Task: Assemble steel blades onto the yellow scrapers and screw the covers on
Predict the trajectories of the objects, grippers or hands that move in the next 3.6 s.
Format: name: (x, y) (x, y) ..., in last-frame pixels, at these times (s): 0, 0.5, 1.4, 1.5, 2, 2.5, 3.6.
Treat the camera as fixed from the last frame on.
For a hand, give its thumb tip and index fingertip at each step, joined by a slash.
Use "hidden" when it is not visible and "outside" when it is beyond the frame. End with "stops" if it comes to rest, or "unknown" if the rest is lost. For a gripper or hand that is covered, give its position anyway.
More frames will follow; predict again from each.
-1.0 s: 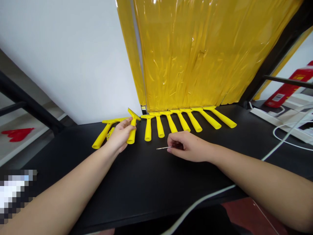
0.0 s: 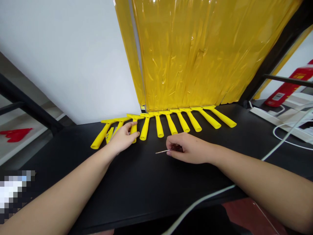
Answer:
thin screwdriver: (167, 151) (168, 152) (168, 152) (167, 151) (163, 145) stops
left hand: (139, 134)/(138, 123) (139, 134)/(141, 128) (141, 135)/(147, 128) (142, 135)/(148, 129) (148, 139)/(151, 129) stops
right hand: (169, 155)/(173, 154) (169, 156)/(173, 155) (170, 156)/(173, 156) (170, 155)/(172, 155) (167, 144)/(158, 136) stops

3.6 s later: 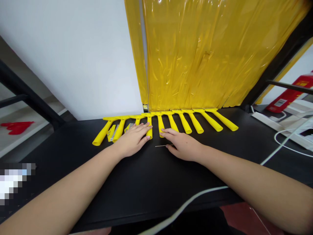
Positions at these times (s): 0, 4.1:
thin screwdriver: (164, 146) (173, 155)
right hand: (168, 145)/(159, 135) (176, 158)/(177, 157)

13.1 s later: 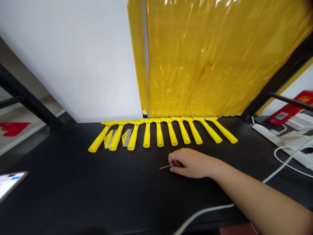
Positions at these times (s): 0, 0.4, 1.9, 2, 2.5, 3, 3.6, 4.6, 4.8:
yellow scraper: (117, 135) (117, 135) (115, 134) (112, 131) (160, 152) (172, 149) (174, 148) (175, 146) (171, 143)
thin screwdriver: (170, 166) (170, 165) (170, 165) (170, 165) (167, 148) (175, 137) (177, 137) (180, 134) (184, 133)
steel blade: (128, 138) (128, 138) (128, 138) (128, 138) (128, 138) (124, 144) (119, 153) (166, 170) (165, 171)
yellow scraper cover plate: (124, 138) (124, 138) (124, 138) (124, 138) (124, 138) (125, 137) (114, 157) (151, 165) (163, 167)
right hand: (173, 171)/(174, 169) (172, 171)/(174, 168) (172, 171)/(175, 169) (173, 171)/(175, 169) (163, 155)/(162, 152) (171, 141)/(173, 146) (172, 141)/(176, 145) (173, 139)/(176, 143) (176, 138)/(174, 140)

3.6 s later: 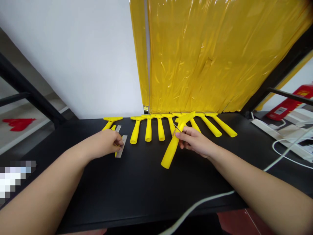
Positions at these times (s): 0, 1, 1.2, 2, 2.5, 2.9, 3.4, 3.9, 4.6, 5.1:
yellow scraper: (175, 141) (176, 139) (172, 136) (156, 139) (149, 140) (151, 142) (149, 140) (147, 137) stops
thin screwdriver: (178, 130) (181, 127) (184, 126) (170, 152) (172, 146) stops
steel blade: (122, 146) (167, 161) (166, 162) (166, 162) (166, 162) (164, 162) (165, 160) (165, 150) stops
yellow scraper cover plate: (117, 150) (154, 155) (164, 157) (164, 157) (164, 157) (164, 157) (164, 157) (164, 157) (168, 166) (169, 163)
left hand: (119, 148)/(122, 150) (160, 159)/(165, 159) (156, 149)/(163, 150) (156, 154)/(154, 150) (146, 150)/(139, 150) (146, 151)/(143, 149) (145, 148)/(142, 146) (144, 146)/(141, 143) (145, 145)/(144, 141) (144, 143)/(144, 139)
right hand: (173, 134)/(176, 138) (174, 132)/(177, 136) (177, 129)/(175, 133) (174, 154)/(177, 153) (181, 152)/(179, 154) (175, 164)/(170, 160) (177, 164)/(174, 163) (174, 152)/(170, 150) (177, 169)/(174, 165) (180, 165)/(177, 167)

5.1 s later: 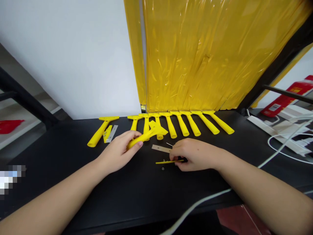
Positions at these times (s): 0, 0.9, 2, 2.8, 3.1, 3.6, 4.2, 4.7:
yellow scraper: (146, 136) (146, 139) (145, 139) (149, 143) stops
thin screwdriver: (170, 144) (191, 156) hidden (184, 151) (186, 154) stops
steel blade: (163, 149) (163, 149) (167, 149) (169, 138) (171, 138) stops
yellow scraper cover plate: (168, 162) (170, 147) (164, 158) stops
left hand: (142, 142)/(142, 138) (139, 146)/(140, 140) (139, 145)/(141, 139) (140, 149)/(147, 141) stops
right hand: (179, 163)/(176, 166) (179, 152)/(176, 148) (173, 151)/(168, 149) (169, 142)/(174, 141) (168, 142)/(174, 142) (168, 140)/(172, 141) (171, 135)/(168, 138) (170, 140)/(175, 136)

